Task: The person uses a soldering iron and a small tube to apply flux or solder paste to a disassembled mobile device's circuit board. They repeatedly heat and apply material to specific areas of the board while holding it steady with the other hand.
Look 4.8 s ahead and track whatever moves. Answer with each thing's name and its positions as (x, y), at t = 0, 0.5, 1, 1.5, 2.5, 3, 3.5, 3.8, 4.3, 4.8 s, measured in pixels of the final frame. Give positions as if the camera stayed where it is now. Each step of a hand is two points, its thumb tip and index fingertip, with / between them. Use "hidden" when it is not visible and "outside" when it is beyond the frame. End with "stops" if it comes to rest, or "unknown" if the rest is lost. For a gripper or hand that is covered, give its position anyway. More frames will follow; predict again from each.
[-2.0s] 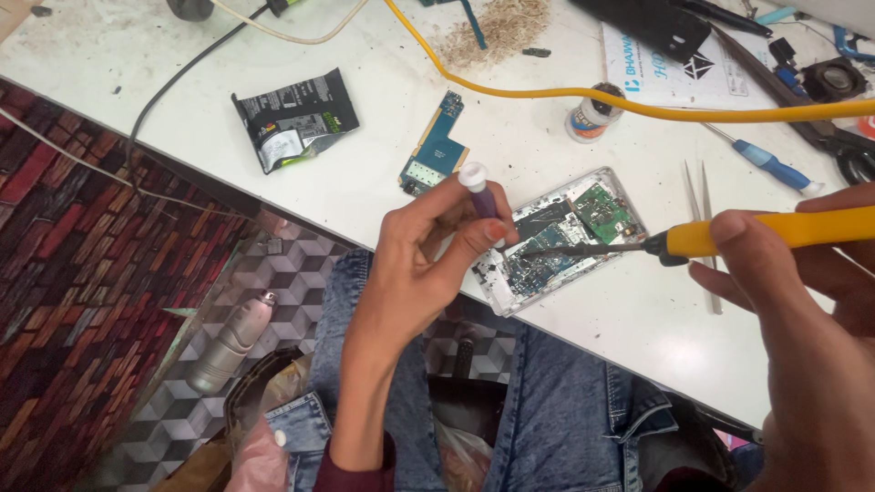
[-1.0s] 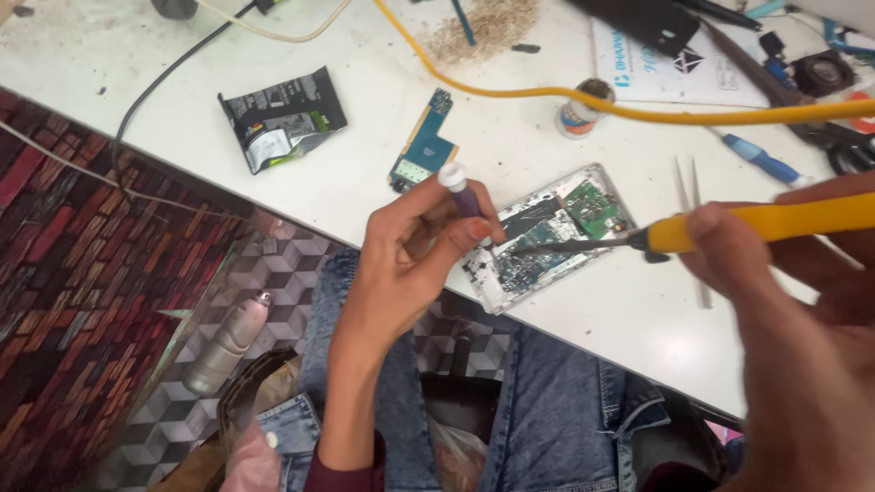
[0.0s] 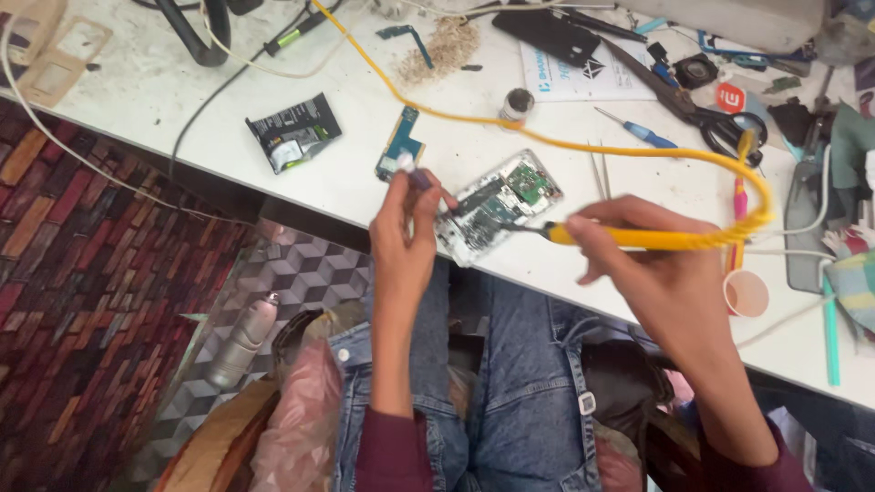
yellow soldering iron: (602, 236) (608, 165) (623, 154) (635, 177) (669, 186) (638, 174) (631, 175) (619, 175) (612, 169) (640, 179)
right hand: (576, 228)/(577, 221) (610, 163)/(609, 157) (657, 153)/(636, 153) (656, 186)/(635, 201) (693, 223)/(671, 229) (668, 187)/(647, 179) (655, 191)/(643, 178) (637, 167)/(631, 175) (644, 177)/(622, 170) (658, 202)/(647, 205)

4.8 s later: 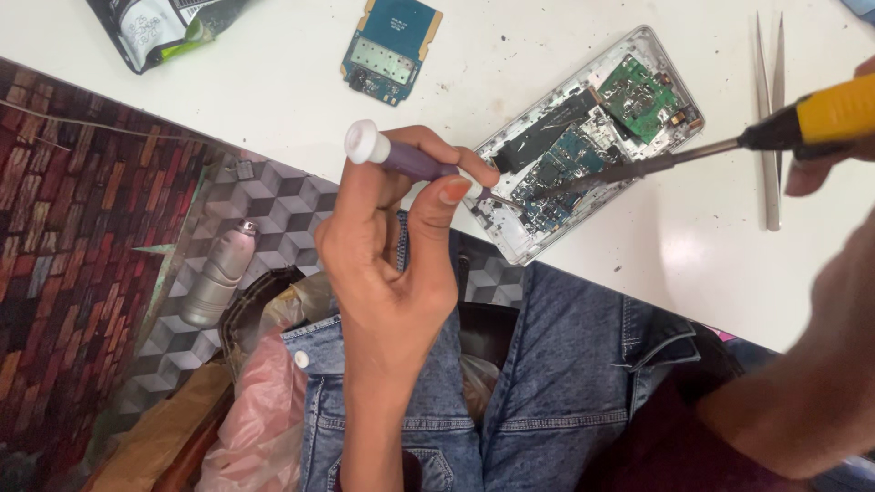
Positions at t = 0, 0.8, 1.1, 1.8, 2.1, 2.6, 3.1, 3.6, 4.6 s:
yellow soldering iron: (827, 116) (831, 150) (867, 154) outside (852, 152) outside outside outside (853, 129)
left hand: (444, 176)/(443, 164) (453, 171)/(448, 164) (455, 176)/(453, 179) (457, 167)/(454, 162) (453, 167)/(451, 161) (444, 174)/(448, 162) (442, 157)/(445, 144) (429, 156)/(432, 143) (438, 167)/(436, 161)
right hand: (858, 165)/(823, 164) outside/(857, 139) outside outside outside outside outside outside/(869, 67) outside/(861, 140)

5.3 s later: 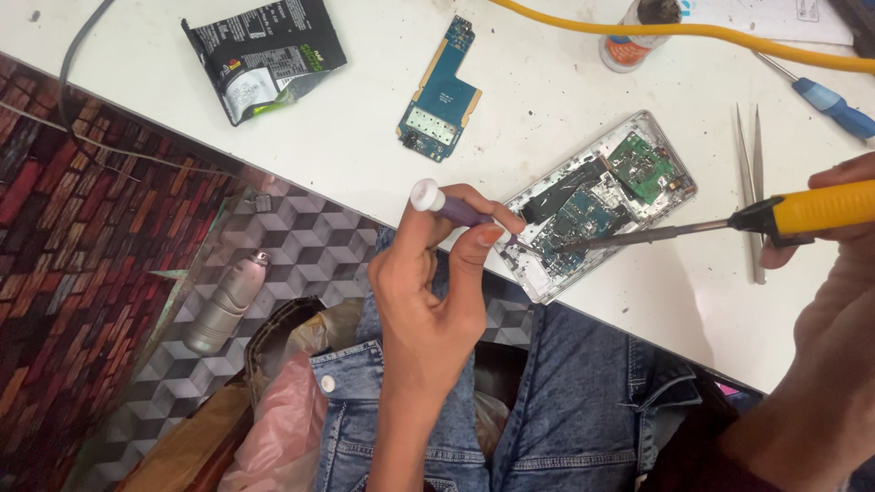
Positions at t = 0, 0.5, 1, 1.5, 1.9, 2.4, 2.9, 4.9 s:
yellow soldering iron: (807, 212) (808, 222) (808, 223) (803, 231) (817, 219) (823, 215) (819, 212) (803, 23)
left hand: (487, 215)/(487, 214) (492, 217)/(492, 212) (488, 216)/(493, 210) (486, 217)/(488, 211) (488, 217)/(490, 211) (488, 219)/(490, 209) (487, 216)/(489, 210) (478, 203)/(478, 192)
right hand: (862, 205)/(816, 216) (865, 231)/(807, 238) outside/(811, 233) outside/(824, 229) outside/(829, 221) outside/(835, 228) outside/(825, 220) outside/(829, 142)

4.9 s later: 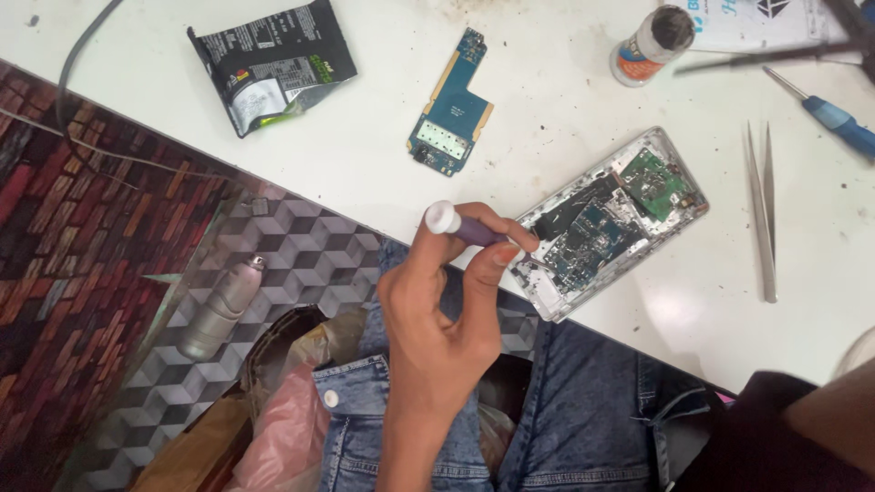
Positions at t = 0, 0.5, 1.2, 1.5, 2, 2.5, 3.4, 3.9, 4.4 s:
yellow soldering iron: (827, 49) (846, 227) (830, 225) (824, 227) (832, 232) (834, 237) (825, 272) (849, 256) (838, 270)
left hand: (503, 231)/(503, 220) (505, 240)/(503, 234) (504, 241)/(499, 235) (505, 240)/(506, 230) (506, 240)/(508, 233) (505, 244)/(509, 233) (509, 247)/(508, 237) (515, 237)/(513, 230) (508, 245)/(510, 238)
right hand: outside/(850, 168) outside/(850, 223) outside/(830, 228) outside/(835, 232) outside/(839, 243) outside/(843, 251) outside/(848, 276) outside (851, 233)/(859, 228)

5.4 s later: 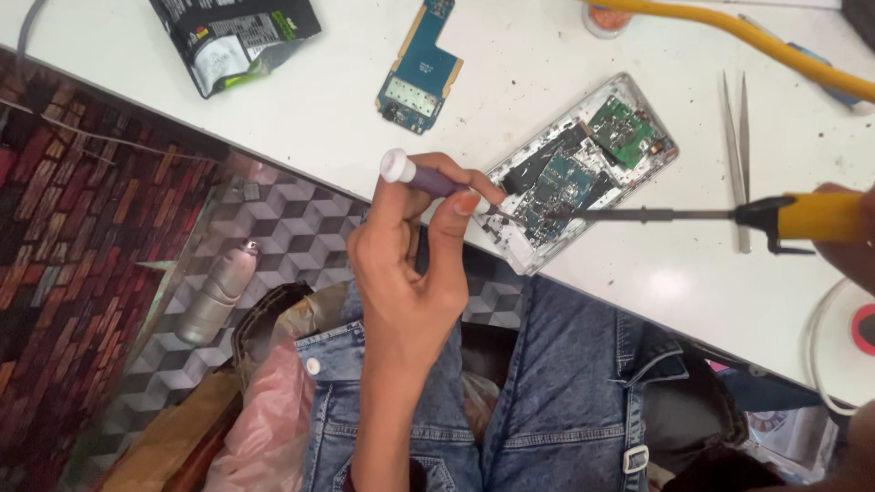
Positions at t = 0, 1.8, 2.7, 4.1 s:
yellow soldering iron: (809, 217) hidden (791, 193) (824, 32)

